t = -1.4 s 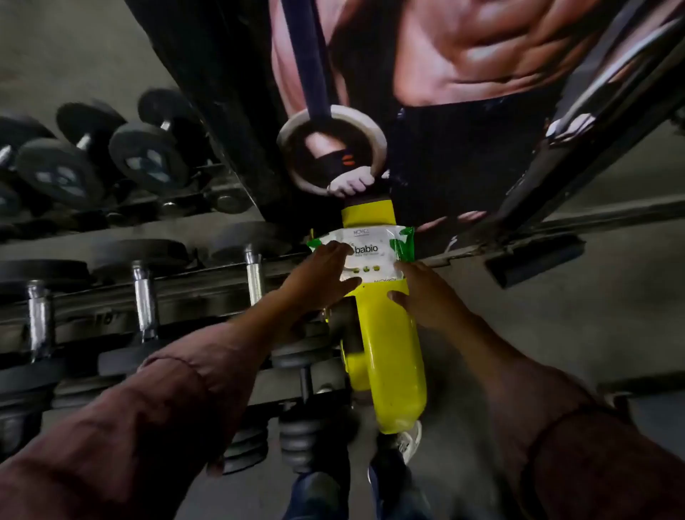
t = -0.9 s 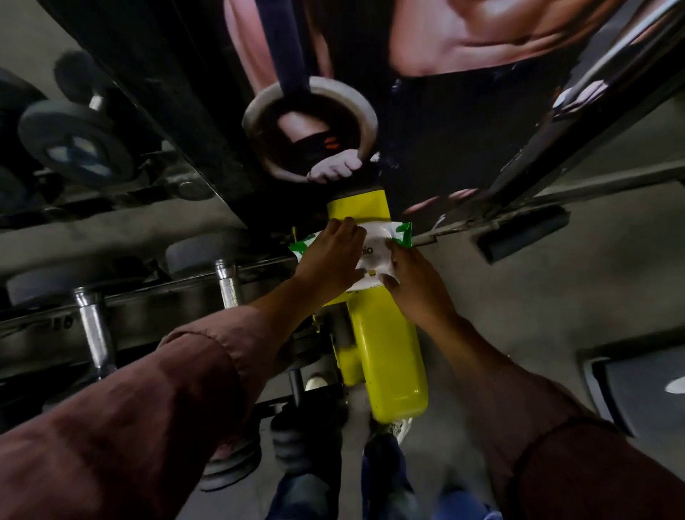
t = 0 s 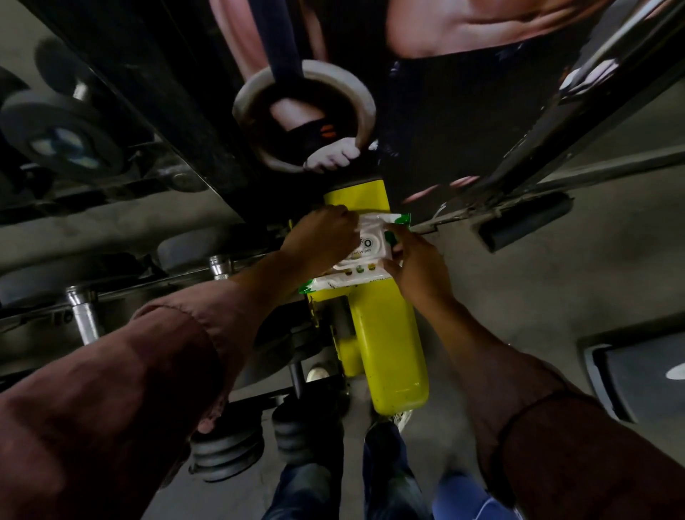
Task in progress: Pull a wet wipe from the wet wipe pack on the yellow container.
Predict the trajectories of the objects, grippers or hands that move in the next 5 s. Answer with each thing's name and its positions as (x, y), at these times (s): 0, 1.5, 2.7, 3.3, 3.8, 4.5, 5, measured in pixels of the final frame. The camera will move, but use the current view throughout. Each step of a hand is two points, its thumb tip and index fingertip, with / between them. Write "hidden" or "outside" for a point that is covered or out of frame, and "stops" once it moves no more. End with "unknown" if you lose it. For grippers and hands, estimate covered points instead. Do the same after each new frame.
white wet wipe: hidden hidden hidden (350, 245) (357, 241) (338, 245) (300, 282)
left hand: (354, 227)/(346, 226) (353, 242)/(350, 236) (352, 242)/(353, 240) (340, 245)/(340, 250) (350, 251)/(347, 254) (321, 235)/(331, 245) (281, 281)/(273, 286)
right hand: (380, 262)/(387, 227) (365, 261)/(377, 223) (365, 259)/(372, 224) stops

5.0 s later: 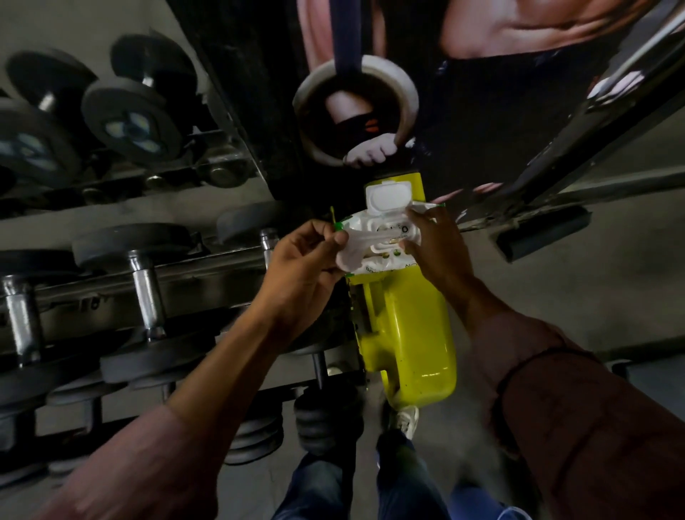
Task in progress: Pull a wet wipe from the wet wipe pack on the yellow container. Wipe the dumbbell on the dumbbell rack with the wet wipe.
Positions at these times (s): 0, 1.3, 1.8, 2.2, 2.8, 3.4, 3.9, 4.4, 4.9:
white wet wipe: (362, 242) (281, 329) (252, 341) (257, 325) (265, 304) (263, 315) (260, 312) (264, 289) (265, 250)
left hand: (344, 241)/(338, 244) (240, 339)/(231, 344) (232, 340)/(229, 337) (245, 328)/(249, 326) (294, 334)/(241, 330) (298, 325)/(224, 338) stops
right hand: (404, 243)/(409, 209) (289, 319)/(275, 299) (272, 329)/(267, 312) (267, 322)/(249, 314) (282, 301)/(257, 302) (276, 315)/(276, 321) (273, 313)/(272, 317) (291, 300)/(269, 289) (282, 274)/(268, 241)

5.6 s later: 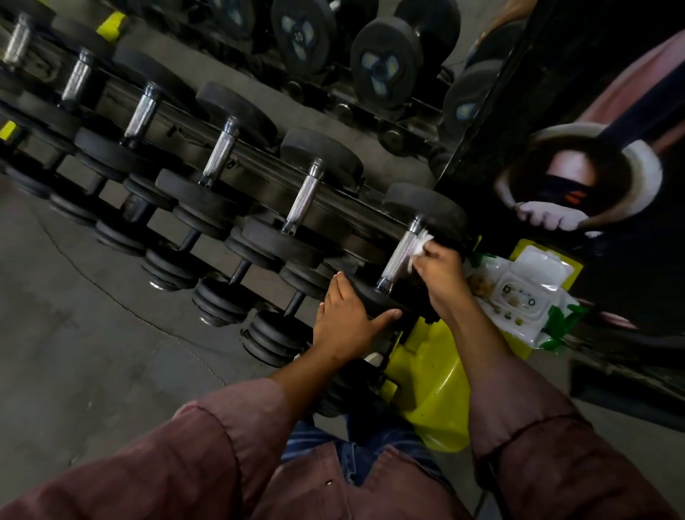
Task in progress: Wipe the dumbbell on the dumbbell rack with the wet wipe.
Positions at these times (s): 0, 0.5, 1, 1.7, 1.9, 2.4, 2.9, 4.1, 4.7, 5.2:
white wet wipe: (420, 244) (406, 277) (397, 282) (424, 242) (407, 274) (414, 231) (404, 224) (373, 281) (385, 283) (395, 278)
right hand: (412, 268)/(417, 267) (404, 292)/(406, 286) (403, 287)/(399, 289) (420, 254)/(425, 244) (407, 278)/(406, 271) (422, 252)/(420, 229) (407, 259)/(398, 241) (378, 279)/(373, 279) (389, 287)/(378, 284) (387, 286)/(395, 285)

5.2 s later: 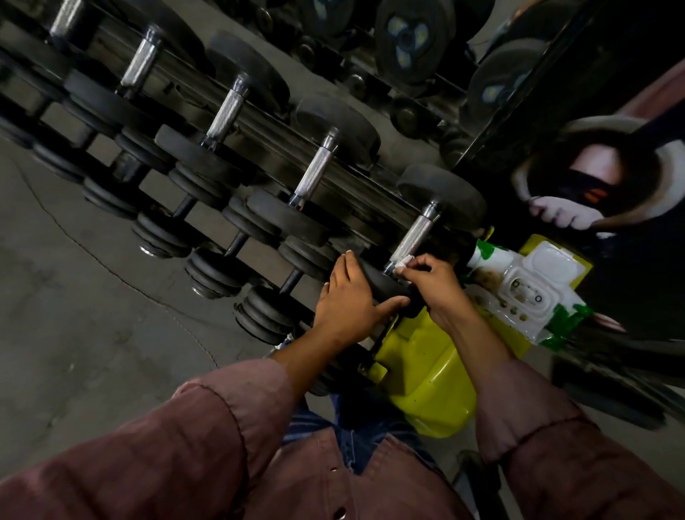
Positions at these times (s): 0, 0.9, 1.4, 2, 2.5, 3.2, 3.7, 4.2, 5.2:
white wet wipe: (405, 264) (403, 257) (423, 240) (399, 263) (392, 252) (407, 228) (431, 222) (418, 254) (390, 261)
right hand: (396, 271)/(404, 271) (408, 274)/(395, 256) (418, 252)/(417, 229) (392, 272)/(409, 274) (402, 257)/(396, 246) (410, 246)/(406, 235) (431, 241)/(432, 214) (411, 265)/(408, 256) (396, 263)/(389, 267)

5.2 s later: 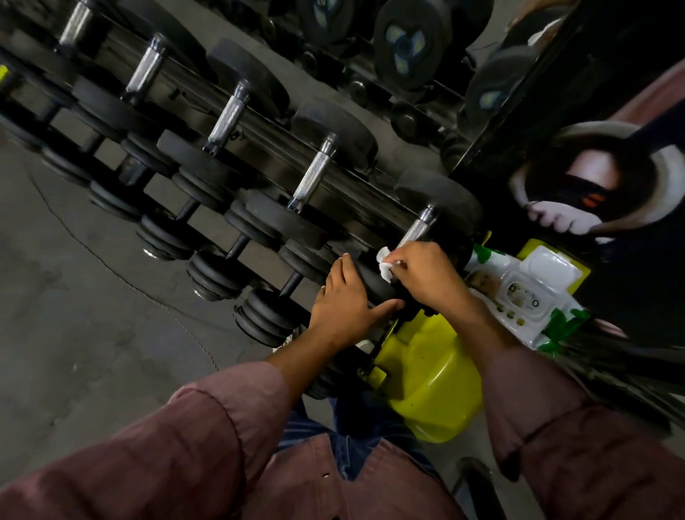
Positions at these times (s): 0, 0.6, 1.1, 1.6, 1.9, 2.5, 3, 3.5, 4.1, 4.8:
white wet wipe: (385, 264) (370, 263) (400, 271) (373, 253) (326, 216) (274, 195) (274, 187) (292, 168) (321, 160) (318, 164)
left hand: (401, 300)/(345, 250) (401, 300)/(343, 251) (401, 299)/(343, 251) (367, 272)/(329, 227) (291, 229)/(252, 187) (287, 223)/(252, 183) (285, 222)/(254, 183) (297, 223)/(250, 183) stops
right hand: (391, 266)/(385, 270) (382, 265)/(377, 268) (407, 282)/(409, 289) (380, 263)/(375, 260) (333, 226)/(329, 223) (284, 199)/(278, 199) (285, 195)/(280, 198) (302, 180)/(303, 175) (312, 177)/(323, 167) (313, 179)/(309, 176)

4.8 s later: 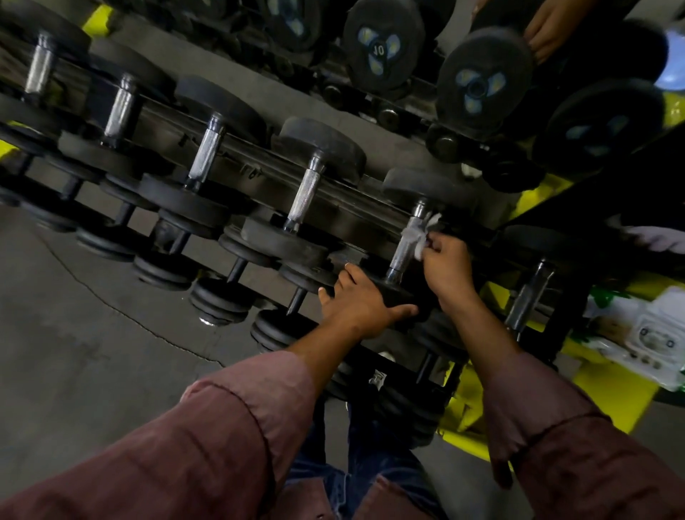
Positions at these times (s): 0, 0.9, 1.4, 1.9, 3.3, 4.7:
white wet wipe: (420, 233) (400, 265) (392, 267) (411, 234) hidden hidden
right hand: (418, 250)/(409, 245) (407, 284)/(392, 272) (392, 278)/(410, 282) (408, 254)/(405, 237) (398, 250)/(395, 240) (406, 278)/(394, 263)

